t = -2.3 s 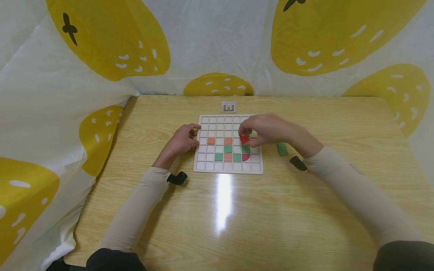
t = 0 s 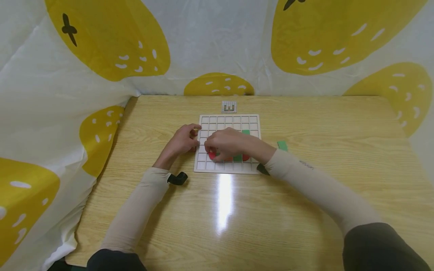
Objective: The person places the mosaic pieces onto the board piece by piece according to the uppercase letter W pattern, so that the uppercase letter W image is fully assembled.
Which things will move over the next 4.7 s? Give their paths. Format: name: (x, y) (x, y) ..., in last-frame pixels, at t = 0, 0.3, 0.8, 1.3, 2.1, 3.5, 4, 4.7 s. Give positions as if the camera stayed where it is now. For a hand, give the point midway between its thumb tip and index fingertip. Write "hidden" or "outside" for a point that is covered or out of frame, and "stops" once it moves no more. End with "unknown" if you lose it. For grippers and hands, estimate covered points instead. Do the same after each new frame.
right hand: (216, 157) (215, 158) (214, 157) (215, 156) (236, 149) (282, 143) (289, 144) (291, 145)

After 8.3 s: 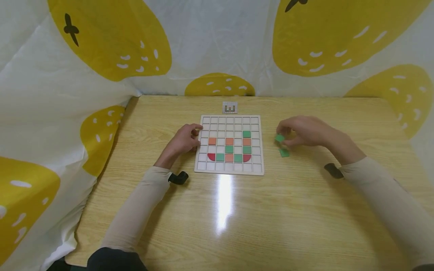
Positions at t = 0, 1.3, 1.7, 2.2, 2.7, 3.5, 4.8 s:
green square tile: (279, 139) (254, 135) (245, 136) (233, 139) (225, 142) (214, 147) (212, 149)
right hand: (287, 140) (260, 137) (251, 138) (240, 140) (230, 143) (220, 148) (229, 144)

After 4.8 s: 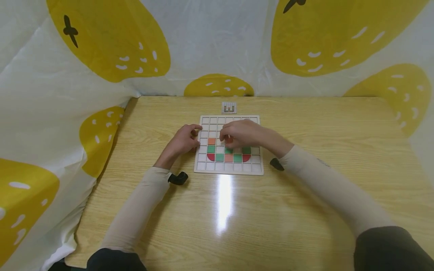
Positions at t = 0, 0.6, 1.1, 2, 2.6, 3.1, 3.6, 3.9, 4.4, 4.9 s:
green square tile: (283, 153) (283, 153) (283, 153) (283, 153) (283, 152) (283, 152) (283, 150) (282, 148) (276, 141) (266, 136)
right hand: (228, 144) (252, 144) (271, 145) (289, 155) (290, 154) (289, 153) (290, 152) (288, 151) (283, 144) (274, 137)

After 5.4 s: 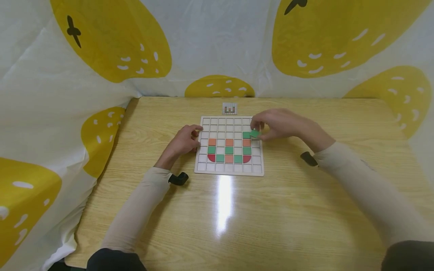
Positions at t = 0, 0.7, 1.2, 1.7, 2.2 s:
green square tile: (255, 134) (241, 132) (230, 132) (220, 134) (214, 134)
right hand: (261, 135) (246, 133) (235, 133) (224, 135) (219, 135)

